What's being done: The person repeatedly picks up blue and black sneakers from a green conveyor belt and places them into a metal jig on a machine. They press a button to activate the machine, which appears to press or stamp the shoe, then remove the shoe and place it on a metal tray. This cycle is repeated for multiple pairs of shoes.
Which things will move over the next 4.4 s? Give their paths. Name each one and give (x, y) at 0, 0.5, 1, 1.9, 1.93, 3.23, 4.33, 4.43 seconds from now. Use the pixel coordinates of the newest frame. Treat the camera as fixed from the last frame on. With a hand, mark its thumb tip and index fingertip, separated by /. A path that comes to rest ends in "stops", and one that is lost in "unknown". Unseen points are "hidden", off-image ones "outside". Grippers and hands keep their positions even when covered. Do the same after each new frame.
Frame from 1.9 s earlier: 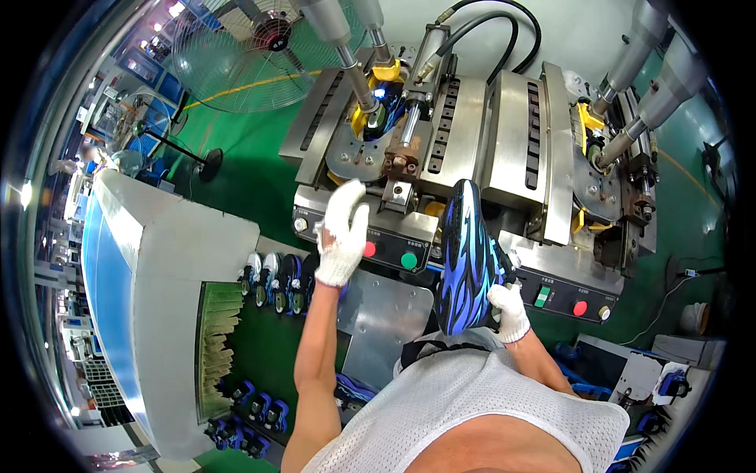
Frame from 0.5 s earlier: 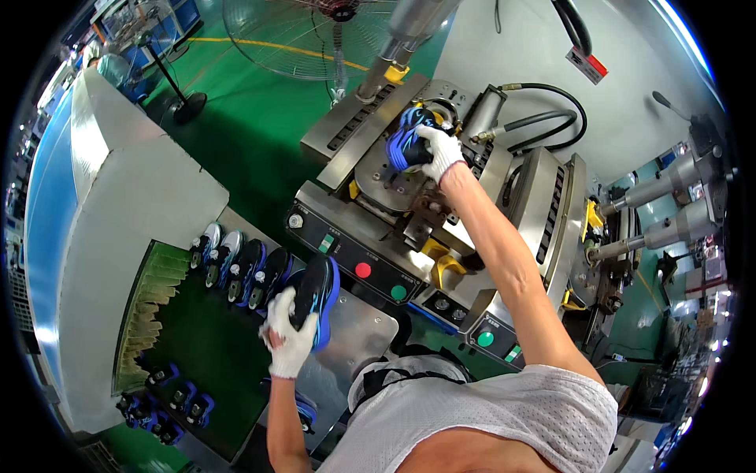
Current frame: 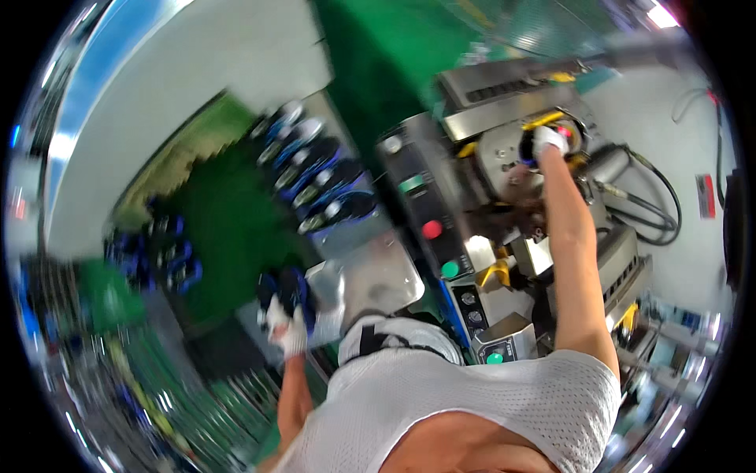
blue and black sneaker: (184, 276) (184, 276) (186, 281) (439, 332) (455, 341) (588, 335) (597, 319) (597, 319)
blue and black sneaker: (599, 335) (599, 335) (599, 335) (599, 335) (599, 335) (524, 361) (342, 293) (342, 293)
left hand: (301, 304)/(280, 291) (309, 300)/(287, 288) (184, 279)/(172, 281) (420, 373)/(437, 368) (438, 383)/(460, 379) (501, 359)/(522, 327) (302, 322)/(279, 305) (312, 319)/(286, 303)
right hand: (537, 127)/(540, 131) (449, 224)/(486, 192) (441, 300)/(461, 272) (415, 358)/(435, 344) (429, 366)/(449, 350) (591, 343)/(591, 337) (432, 328)/(459, 305) (385, 328)/(411, 300)

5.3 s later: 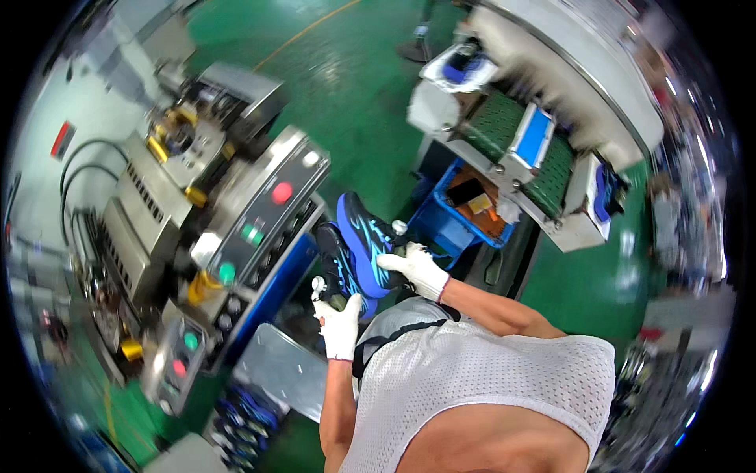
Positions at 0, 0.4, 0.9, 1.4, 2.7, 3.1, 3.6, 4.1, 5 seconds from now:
blue and black sneaker: hidden hidden hidden hidden hidden (76, 292) (76, 292) (76, 292) (102, 287)
blue and black sneaker: (339, 266) (498, 118) (511, 100) hidden hidden hidden hidden hidden hidden
blue and black sneaker: (370, 244) (555, 166) (564, 125) hidden hidden hidden hidden hidden hidden
blue and black sneaker: outside outside outside outside (261, 437) (211, 331) (166, 268) (184, 276) (177, 268)
left hand: (358, 298)/(317, 289) (495, 142)/(475, 115) (494, 140)/(484, 127) (298, 441)/(299, 446) (271, 427)/(261, 429) (191, 370)/(174, 368) (216, 344)/(204, 342) (149, 336)/(133, 334) (105, 283)/(95, 291)
right hand: (380, 261)/(386, 256) (546, 182)/(560, 190) (550, 125)/(567, 122) (354, 261)/(341, 251) (286, 421)/(266, 418) (230, 320)/(229, 314) (198, 252)/(189, 266) (212, 267)/(213, 273) (199, 265)/(204, 262)

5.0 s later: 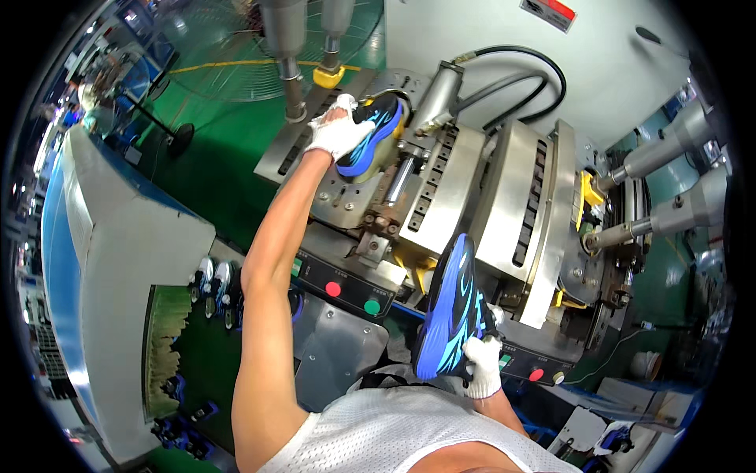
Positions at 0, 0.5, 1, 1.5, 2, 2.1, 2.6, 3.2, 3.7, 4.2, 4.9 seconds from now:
blue and black sneaker: (370, 135) (274, 328) (302, 387) (298, 386) (313, 392) stops
blue and black sneaker: (592, 224) (592, 224) (592, 224) (592, 224) (592, 224) (592, 224) (592, 224) (592, 224) (566, 239) (571, 245) (327, 379)
blue and black sneaker: (454, 310) (361, 142) (401, 125) (371, 136) (371, 136) hidden hidden hidden hidden hidden hidden
blue and black sneaker: (202, 413) (202, 413) (202, 413) (202, 413) (204, 414) (205, 411) (216, 401) (437, 413) (567, 399) (567, 358) (554, 220)
left hand: (370, 127)/(349, 105) (288, 342)/(263, 328) (319, 390)/(298, 393) (312, 389)/(294, 389) (210, 409)/(199, 416) (206, 409)/(196, 411) (221, 401)/(219, 400) (462, 399)/(477, 382) (561, 236)/(546, 213) (560, 236)/(542, 214) (329, 384)/(306, 375)
right hand: (464, 341)/(462, 330) (367, 129)/(375, 126) (379, 117)/(382, 119) (360, 282)/(355, 245) (404, 340)/(402, 324) (409, 354)/(411, 345) (320, 405)/(320, 378) (442, 413)/(449, 385) (551, 423)/(554, 395) (559, 379)/(559, 375) (543, 215)/(554, 218)

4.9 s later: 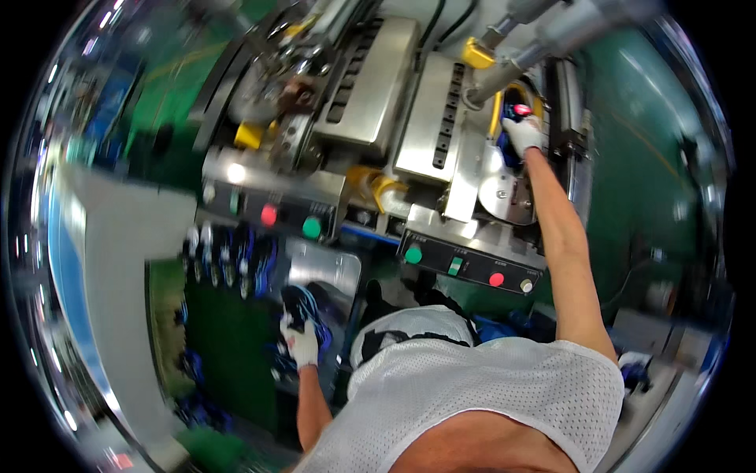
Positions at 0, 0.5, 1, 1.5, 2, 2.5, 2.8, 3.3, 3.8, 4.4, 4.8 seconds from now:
blue and black sneaker: (302, 338) (302, 338) (298, 322) (345, 310) (549, 422) (618, 402) (605, 411) hidden hidden hidden hidden
blue and black sneaker: (305, 317) (302, 317) (306, 308) (371, 330) (537, 447) (565, 450) (562, 460) hidden hidden hidden hidden
blue and black sneaker: (515, 124) (541, 118) stops
blue and black sneaker: (182, 310) (182, 310) (182, 310) (182, 310) (182, 310) (182, 310) (182, 310) (182, 310) (190, 309) (233, 329) (266, 329)
left hand: (310, 323)/(289, 318) (320, 327)/(300, 324) (322, 334)/(306, 333) (352, 332)/(336, 310) (525, 413)/(544, 385) (593, 406)/(608, 388) (483, 361)/(484, 351) (246, 326)/(238, 321) (192, 304)/(186, 306) (243, 333)/(231, 326) (272, 340)/(261, 320)
right hand: (501, 120)/(516, 124) (419, 252)/(414, 218) (319, 322)/(324, 295) (377, 332)/(386, 332) (526, 446)/(525, 446) (572, 445)/(572, 455) (542, 376)/(553, 365) (418, 318)/(425, 301) (451, 324)/(459, 308) (294, 337)/(286, 312) (288, 338)/(277, 309)

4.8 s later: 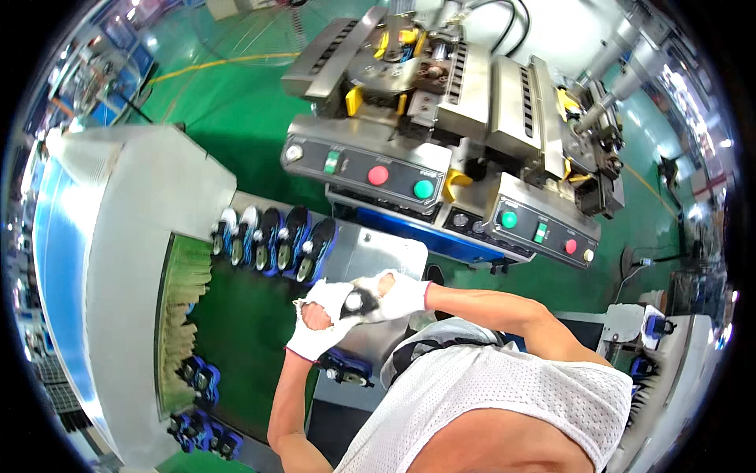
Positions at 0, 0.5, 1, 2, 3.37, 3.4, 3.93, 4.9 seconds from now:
blue and black sneaker: (345, 368) (345, 368) (345, 368) (345, 368) (328, 365) (330, 363) (334, 327) (632, 370)
blue and black sneaker: hidden (416, 60) (416, 60) (356, 142) (351, 333) (351, 333) (361, 313) (598, 427)
blue and black sneaker: (352, 303) (498, 201) (498, 174) (421, 82) (379, 88) (379, 88) hidden hidden
left hand: (356, 317)/(348, 291) (394, 204)/(383, 175) (387, 100)/(382, 85) (349, 160)/(323, 143) (355, 367)/(332, 380) (359, 364)/(336, 376) (354, 343)/(334, 343) (618, 377)/(628, 358)
right hand: (369, 318)/(354, 287) (502, 235)/(477, 219) (505, 214)/(481, 197) (428, 94)/(425, 90) (402, 278)/(382, 245) (403, 291)/(383, 262) (371, 324)/(378, 316) (598, 425)/(598, 439)

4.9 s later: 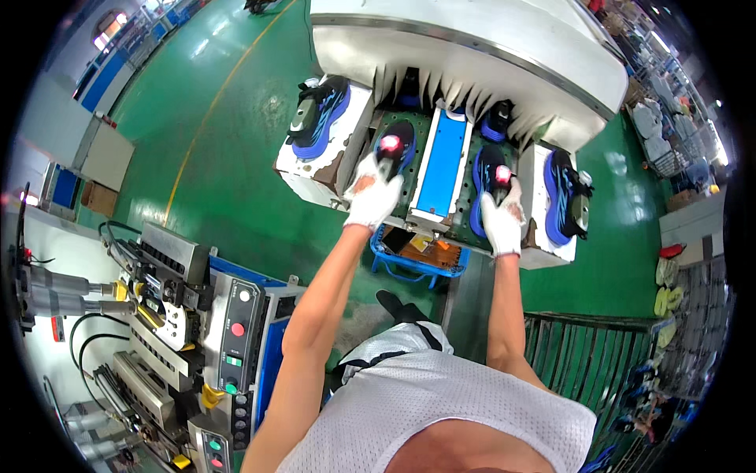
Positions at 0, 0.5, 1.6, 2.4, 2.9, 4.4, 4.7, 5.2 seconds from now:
blue and black sneaker: (491, 189) (484, 162) (484, 162) (484, 162) (484, 162) hidden hidden hidden
blue and black sneaker: (139, 300) (139, 300) (139, 300) (139, 300) (147, 289) (304, 419) (293, 404) (290, 375)
blue and black sneaker: hidden hidden outside (263, 438) (221, 318) (146, 286) (148, 317) hidden
left hand: (402, 179)/(378, 153) (339, 298)/(331, 290) outside (240, 450)/(218, 448) (152, 292)/(147, 301) (302, 424)/(303, 437) (300, 423)/(298, 432) outside
right hand: (485, 196)/(515, 180) (355, 232)/(350, 209) (310, 412)/(299, 403) (269, 439)/(261, 422) (245, 328)/(256, 325) (157, 301)/(146, 285) (234, 357)/(212, 353) (285, 341)/(258, 332)

